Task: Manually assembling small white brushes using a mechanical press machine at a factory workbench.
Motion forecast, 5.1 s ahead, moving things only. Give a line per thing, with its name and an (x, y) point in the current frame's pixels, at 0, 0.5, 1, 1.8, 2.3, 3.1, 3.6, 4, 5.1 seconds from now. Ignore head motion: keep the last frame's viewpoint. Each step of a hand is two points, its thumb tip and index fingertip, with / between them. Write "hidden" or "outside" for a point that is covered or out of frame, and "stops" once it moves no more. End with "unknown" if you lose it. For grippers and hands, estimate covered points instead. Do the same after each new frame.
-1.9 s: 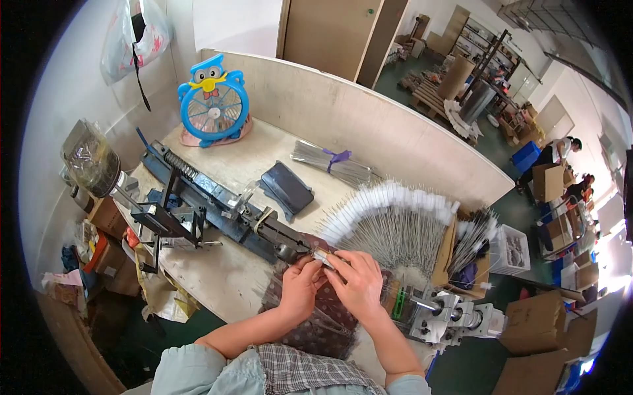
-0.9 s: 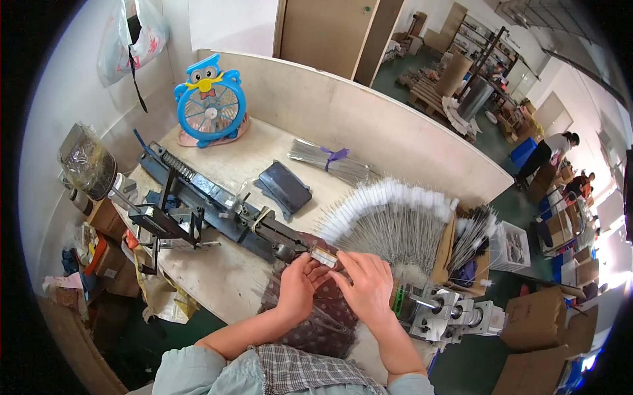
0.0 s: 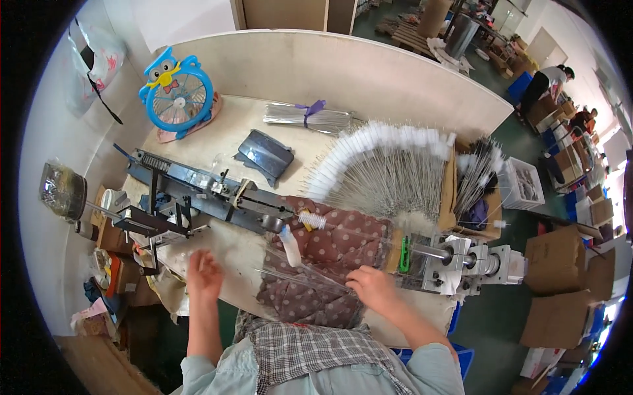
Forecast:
small brass bristle clamp: (308, 224) (308, 224) (308, 224) (308, 224) (308, 224) (308, 224) (308, 224) (315, 224) (336, 225)
white clamp lever handle: (291, 247) (291, 247) (297, 246) (260, 237) (260, 237) (295, 249) (292, 244) (284, 243) (284, 243)
wire-stem white brush: (341, 229) (341, 229) (341, 229) (365, 244) hidden hidden hidden hidden hidden
wire-stem white brush: hidden hidden hidden (419, 190) (371, 233) (362, 235) (339, 228) stops
left hand: (189, 253)/(198, 249) (155, 258)/(161, 257) (306, 242)/(307, 242) (379, 268)/(382, 257) (374, 221)/(380, 210) (288, 235)/(285, 249) (304, 241)/(304, 243) (247, 231)/(247, 235) (319, 230)/(326, 231)
right hand: (349, 284)/(350, 278) (360, 277)/(362, 274) (362, 281)/(359, 275) (432, 231)/(430, 221) (399, 240)/(402, 236) (296, 215)/(299, 214) (319, 246)/(318, 237) (315, 242)/(317, 235) (348, 228)/(346, 219)

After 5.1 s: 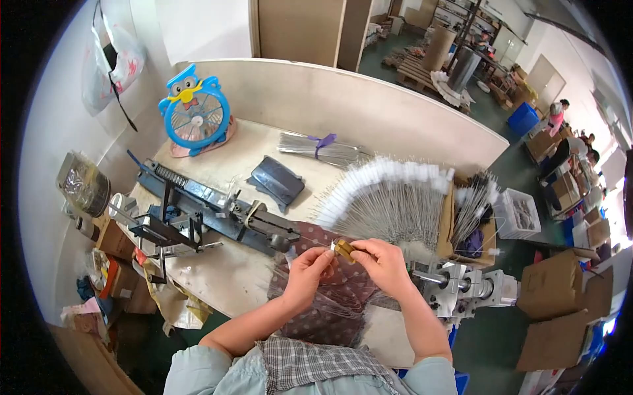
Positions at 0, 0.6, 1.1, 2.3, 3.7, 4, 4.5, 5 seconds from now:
small brass bristle clamp: (344, 251) (360, 254) (324, 238) (321, 243) (321, 242) (322, 243) (317, 253) (317, 253)
black bristle dispenser lever: (161, 271) (161, 271) (161, 271) (161, 271) (161, 271) (161, 271) (161, 271) (146, 260)
wire-stem white brush: (326, 246) (326, 246) (326, 246) hidden hidden (319, 245) (351, 254) (351, 254)
white bristle tuft: (332, 247) (343, 254) (318, 241) (315, 241) (317, 242) (322, 245) stops
left hand: (327, 254)/(333, 256) (339, 256)/(344, 258) (316, 248)/(321, 251) (315, 247)/(319, 245) (314, 246)/(316, 246) (287, 242)/(313, 246) (299, 262)/(306, 257) (137, 261)/(145, 264)
right hand: (355, 254)/(353, 246) (369, 257)/(366, 249) (331, 240)/(334, 237) (331, 255)/(330, 243) (329, 255)/(328, 240) (340, 262)/(342, 250) (358, 281)/(357, 274) (368, 307)/(369, 300)

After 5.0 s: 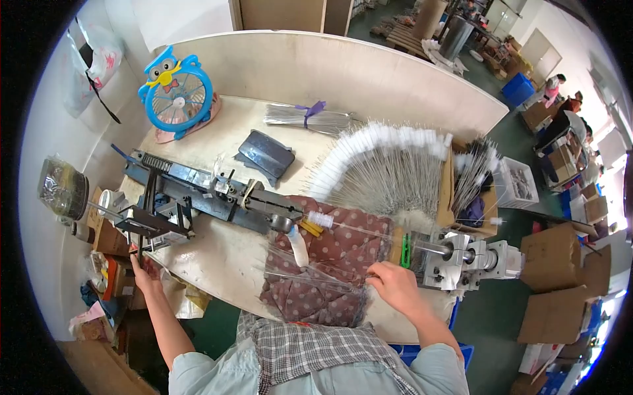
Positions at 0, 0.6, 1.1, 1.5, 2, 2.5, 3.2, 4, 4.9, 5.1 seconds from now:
small brass bristle clamp: (311, 227) (311, 227) (311, 227) (311, 227) (311, 227) (311, 227) (311, 227) (312, 226) (331, 247) (355, 221)
white clamp lever handle: (299, 248) (301, 245) (272, 235) (272, 235) (272, 235) (272, 235) (272, 235) (291, 236) (299, 243) (299, 243)
black bristle dispenser lever: (139, 253) (153, 262) stops
wire-stem white brush: (348, 228) (348, 228) (348, 228) (348, 228) (371, 190) hidden hidden hidden hidden hidden
wire-stem white brush: hidden hidden (365, 268) (419, 193) (393, 223) (403, 233) (369, 234) (343, 230) hidden hidden
white bristle tuft: hidden hidden hidden hidden hidden hidden hidden hidden (201, 235) (273, 240)
left hand: (131, 255)/(140, 256) (307, 244)/(312, 242) (295, 265)/(311, 281) (378, 281)/(386, 270) (384, 219)/(387, 214) (298, 257)/(303, 249) (276, 241)/(281, 237) (310, 245)/(303, 247) (201, 237)/(205, 241) (265, 244)/(271, 246)
right hand: (369, 281)/(370, 274) (373, 283)/(370, 277) (406, 278)/(403, 269) (443, 242)/(444, 235) (406, 228)/(409, 226) (412, 230)/(414, 226) (304, 216)/(305, 211) (321, 238)/(318, 226) (334, 252)/(335, 243) (358, 228)/(357, 219)

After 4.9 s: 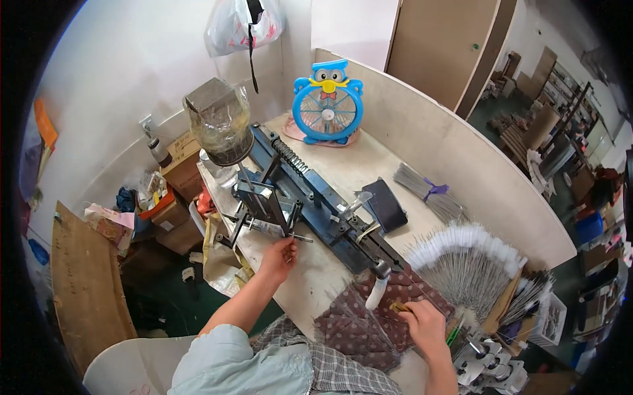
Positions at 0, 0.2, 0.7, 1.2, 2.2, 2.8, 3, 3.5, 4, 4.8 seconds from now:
small brass bristle clamp: (400, 308) (433, 297) (433, 297) (421, 287) (413, 275) (410, 274) (413, 275) (413, 278) stops
white bristle tuft: (293, 237) (367, 278) (459, 299) (440, 291) (424, 280) (415, 276) (422, 277) (423, 283) stops
left hand: (291, 239)/(293, 244) (355, 280)/(357, 283) (419, 295)/(417, 302) (403, 272)/(401, 276) (393, 265)/(405, 278) (403, 278)/(408, 281) (407, 280)/(409, 280) (404, 281)/(406, 277) (405, 282)/(409, 279) (402, 277)/(408, 280)
right hand: (405, 314)/(410, 307) (437, 305)/(440, 297) (440, 307)/(444, 298) (429, 299)/(434, 292) (415, 282)/(420, 273) (412, 289)/(416, 277) (417, 292)/(421, 281) (414, 293)/(420, 280) (416, 294)/(423, 282) (421, 297)/(431, 287)

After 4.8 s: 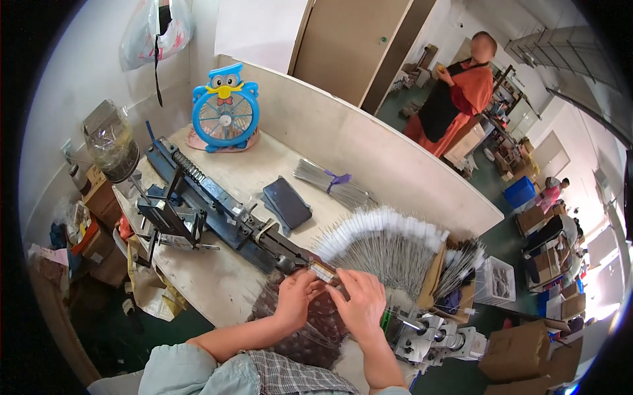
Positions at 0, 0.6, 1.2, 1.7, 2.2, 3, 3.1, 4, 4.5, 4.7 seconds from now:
white clamp lever handle: hidden hidden (284, 292) (286, 291) (256, 257) hidden hidden (246, 256) (295, 289) (297, 291)
black bristle dispenser lever: (148, 254) (148, 254) (132, 234) (154, 255) stops
wire-stem white brush: (322, 273) (376, 290) (376, 290) (376, 290) (376, 290) (367, 256) hidden hidden hidden hidden
thin folded metal wire: hidden hidden hidden hidden (347, 329) (394, 292) (386, 300) (372, 298) (371, 294) (340, 276)
white bristle tuft: (321, 273) (360, 280) (360, 280) (360, 280) (360, 280) hidden hidden hidden hidden hidden
left hand: (310, 271)/(317, 273) (294, 285)/(299, 276) (128, 234)/(135, 240) (287, 282)/(289, 286) (276, 295)/(288, 314) (356, 279)/(357, 276) (356, 274)/(362, 266) (254, 260)/(266, 276) (298, 288)/(285, 293) (302, 284)/(301, 289)
right hand: (334, 288)/(341, 276) (340, 306)/(344, 298) (334, 335)/(334, 332) (339, 339)/(339, 331) (370, 343)/(368, 334) (383, 306)/(384, 303) (373, 306)/(373, 301) (306, 271)/(310, 269) (311, 269)/(314, 267) (327, 290)/(328, 281)

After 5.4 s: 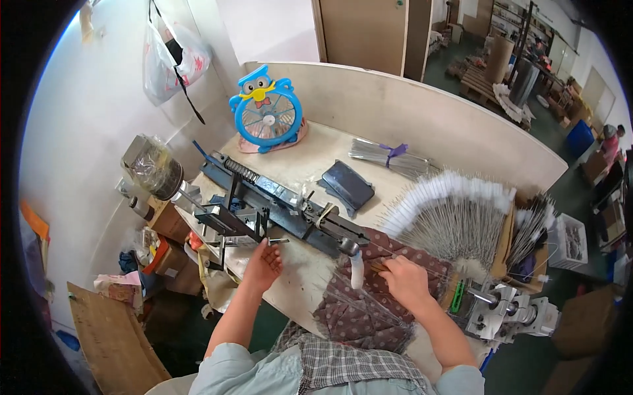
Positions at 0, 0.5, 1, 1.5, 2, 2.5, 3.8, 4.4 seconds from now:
small brass bristle clamp: (379, 267) (405, 254) (412, 276) (388, 246) (380, 247) (382, 247) stops
white bristle tuft: hidden (357, 277) (403, 256) (380, 247) (379, 248) (378, 246) (383, 248) (384, 253)
left hand: (266, 242)/(275, 248) (348, 269)/(351, 274) (395, 261)/(400, 263) (378, 251)/(382, 257) (362, 244)/(380, 248) (377, 251)/(379, 249) (381, 254)/(384, 251) (357, 245)/(380, 251)
right hand: (383, 274)/(387, 266) (414, 266)/(415, 255) (422, 281)/(422, 270) (394, 251)/(396, 247) (380, 257)/(387, 241) (391, 261)/(392, 250) (394, 261)/(396, 250) (402, 270)/(407, 259)

